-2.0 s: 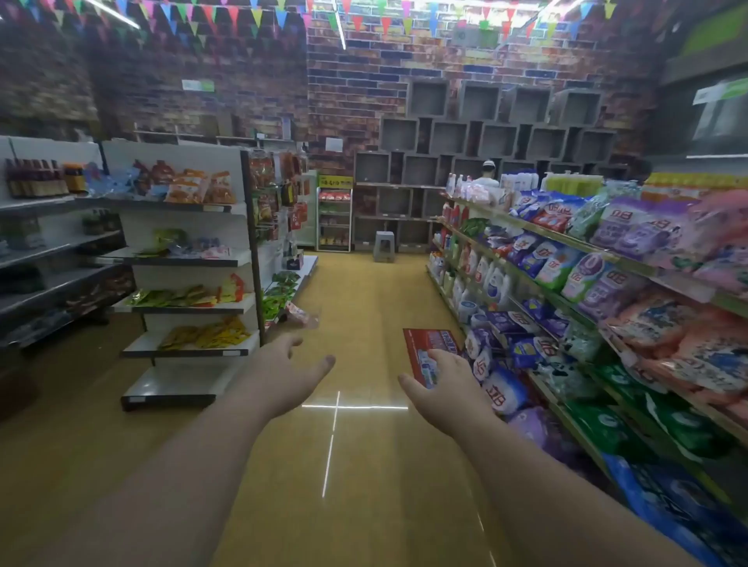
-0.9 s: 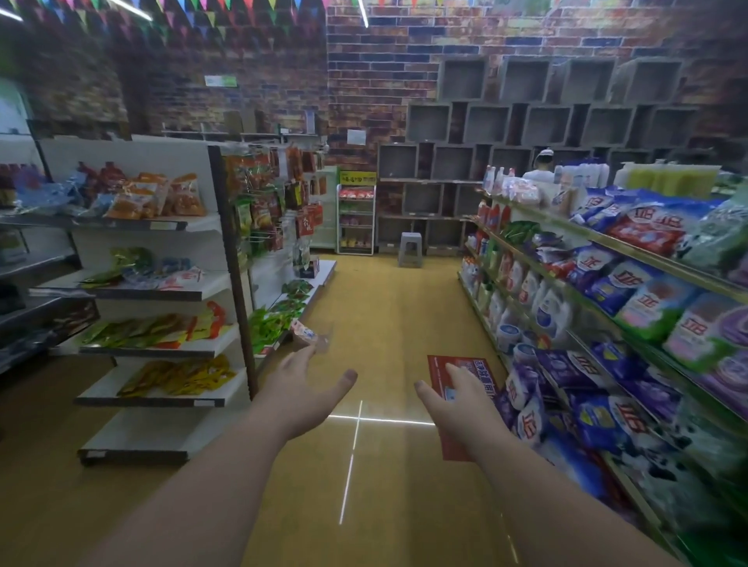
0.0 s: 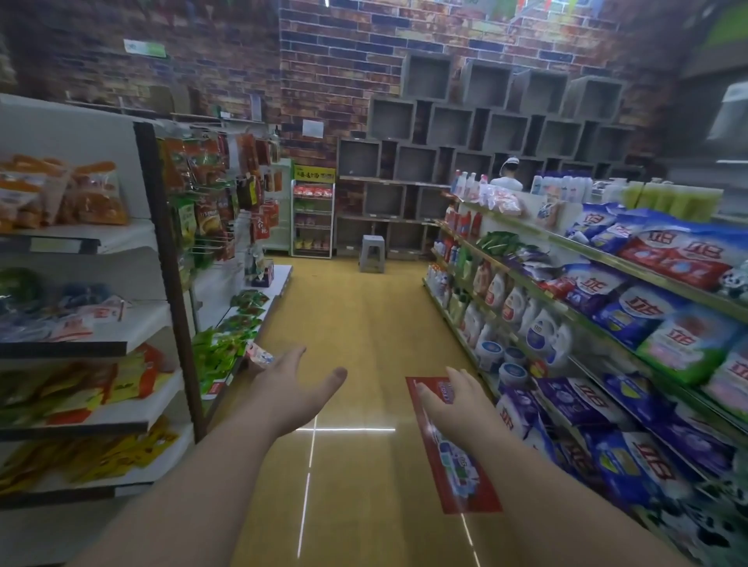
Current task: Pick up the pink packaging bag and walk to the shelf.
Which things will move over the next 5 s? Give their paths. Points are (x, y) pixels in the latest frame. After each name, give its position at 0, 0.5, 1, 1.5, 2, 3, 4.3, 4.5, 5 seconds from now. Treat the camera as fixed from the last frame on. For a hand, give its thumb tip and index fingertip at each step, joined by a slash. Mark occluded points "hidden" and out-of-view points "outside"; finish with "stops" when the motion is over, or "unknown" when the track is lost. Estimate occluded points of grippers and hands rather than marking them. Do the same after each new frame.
left hand: (346, 364)/(303, 342) (355, 310)/(321, 298) (367, 275)/(339, 271) (362, 246)/(342, 248) (350, 229)/(338, 233) (342, 210)/(326, 214) (301, 198)/(287, 203) (291, 200)/(275, 206) (272, 202)/(254, 209)
right hand: (420, 381)/(450, 361) (401, 327)/(423, 317) (402, 287)/(414, 282) (390, 253)/(403, 253) (368, 236)/(382, 237) (353, 219)/(359, 221) (312, 202)/(317, 204) (298, 204)/(300, 207) (275, 205)/(271, 208)

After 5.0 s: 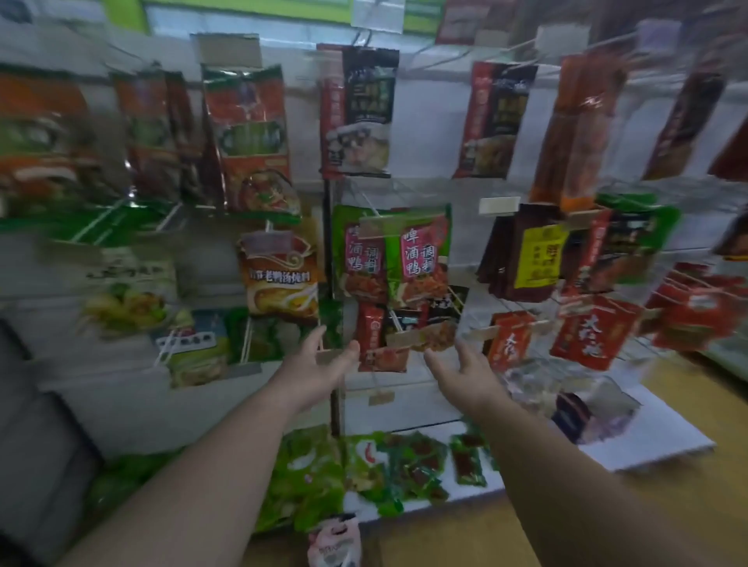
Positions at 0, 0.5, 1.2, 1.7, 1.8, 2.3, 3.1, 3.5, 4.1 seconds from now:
pink detergent pouch with spout: (335, 547) (335, 547) (335, 547) (335, 547) (335, 547) (335, 547) outside stops
left hand: (360, 332)/(324, 322) (328, 360)/(293, 349) (329, 423)/(301, 415) (330, 493)/(308, 483) (331, 505)/(308, 494) (328, 550)/(309, 541) (336, 565)/outside (331, 564)/outside (325, 552)/(319, 566)
right hand: (427, 344)/(454, 335) (387, 356)/(415, 345) (360, 412)/(383, 398) (344, 481)/(363, 466) (344, 494)/(362, 477) (348, 536)/(364, 519) (346, 561)/(353, 556) (352, 563)/(360, 557) (342, 556)/(346, 560)

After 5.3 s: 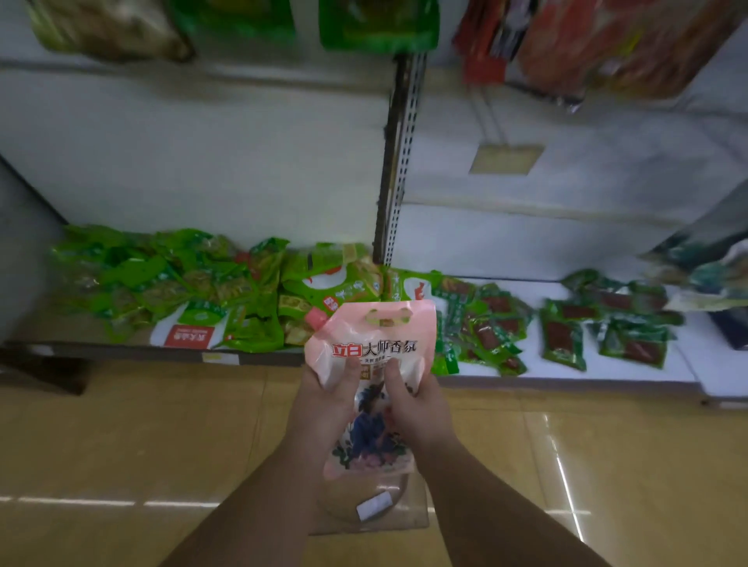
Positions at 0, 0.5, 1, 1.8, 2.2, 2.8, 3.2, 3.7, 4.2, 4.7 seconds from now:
pink detergent pouch with spout: (372, 388) (386, 275) hidden hidden hidden hidden hidden hidden hidden hidden
left hand: (354, 350)/(329, 349) (371, 89)/(301, 172) unknown
right hand: (389, 361)/(389, 367) (440, 145)/(435, 190) unknown

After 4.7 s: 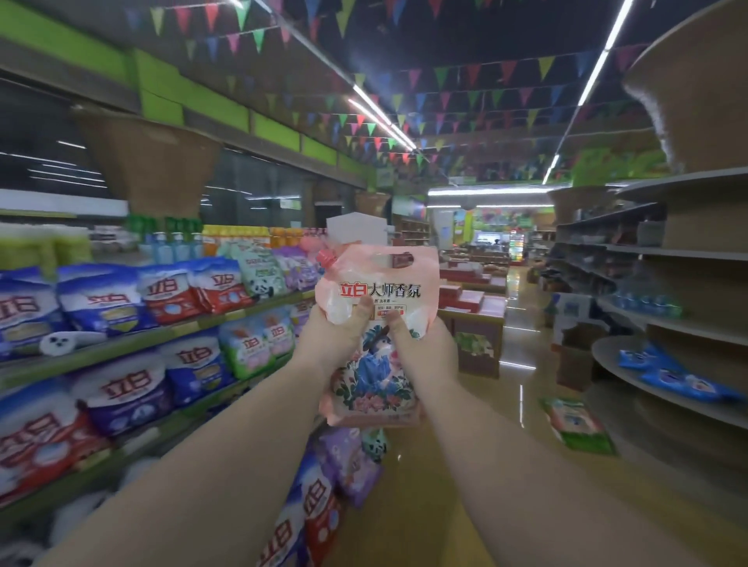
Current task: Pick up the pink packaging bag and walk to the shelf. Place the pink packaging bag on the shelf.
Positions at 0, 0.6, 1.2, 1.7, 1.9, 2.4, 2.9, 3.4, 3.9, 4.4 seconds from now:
pink detergent pouch with spout: (375, 334) (245, 342) (150, 340) (51, 365) outside outside outside outside outside outside
left hand: (373, 291)/(350, 304) (236, 305)/(215, 313) (147, 304)/(104, 324) (27, 328)/outside outside outside outside outside outside outside
right hand: (386, 305)/(403, 321) (256, 314)/(270, 321) (161, 314)/(170, 321) (68, 325)/(70, 343) (3, 327)/(4, 351) outside outside outside outside outside

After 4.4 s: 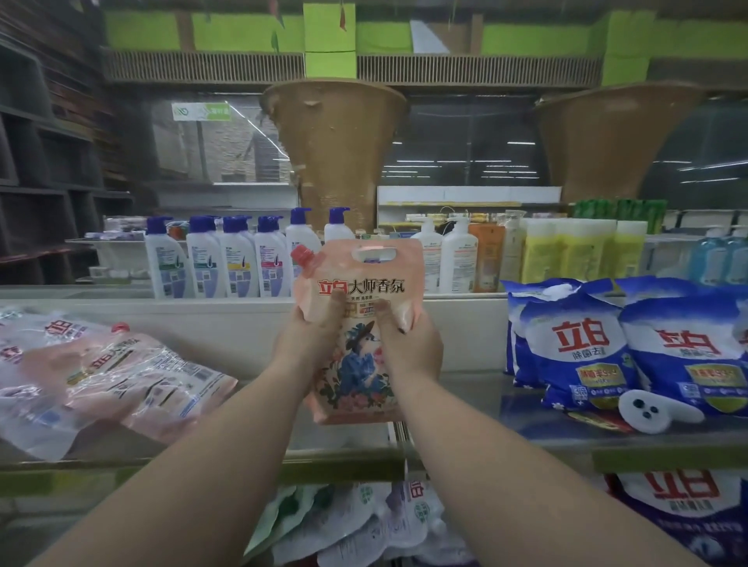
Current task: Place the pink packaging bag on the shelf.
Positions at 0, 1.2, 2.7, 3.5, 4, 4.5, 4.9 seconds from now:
pink detergent pouch with spout: (359, 332) (343, 341) (346, 338) stops
left hand: (346, 280)/(328, 303) (329, 302)/(318, 317) (333, 310)/(316, 324) (328, 328)/(291, 333) (347, 344)/(327, 344) (275, 372)/(256, 371) (164, 391)/(159, 382)
right hand: (380, 294)/(391, 314) (358, 314)/(370, 332) (361, 314)/(372, 331) (375, 334)/(408, 341) (396, 353)/(427, 357) (344, 376)/(375, 381) (247, 391)/(292, 388)

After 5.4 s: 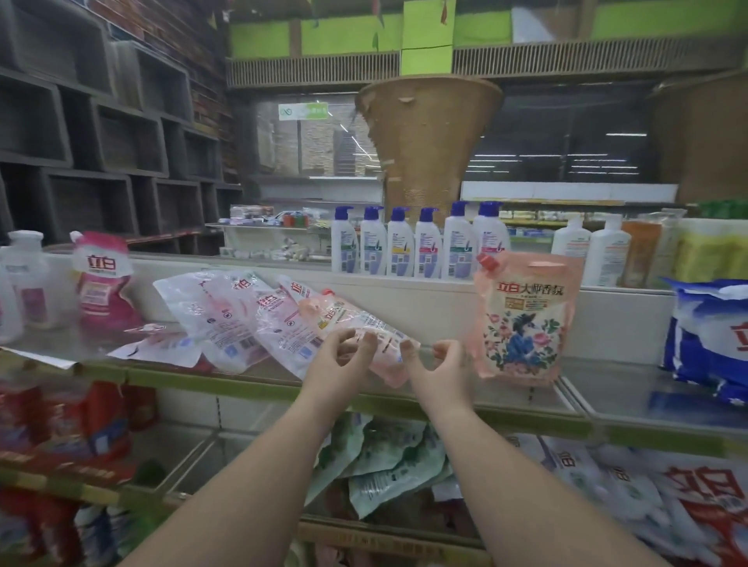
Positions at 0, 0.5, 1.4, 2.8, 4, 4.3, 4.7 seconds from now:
pink detergent pouch with spout: (365, 334) (365, 334) (353, 329) (377, 311) (409, 327) (411, 325) (418, 328)
left hand: (370, 327)/(358, 326) (333, 330)/(324, 334) (321, 292)/(310, 308) (328, 273)/(350, 292) (384, 266)/(414, 293) (395, 270)/(423, 301) (405, 281)/(431, 308)
right hand: (407, 339)/(434, 345) (369, 343)/(400, 348) (332, 324)/(365, 314) (364, 300)/(362, 285) (400, 300)/(403, 289) (402, 306)/(405, 294) (405, 316)/(409, 303)

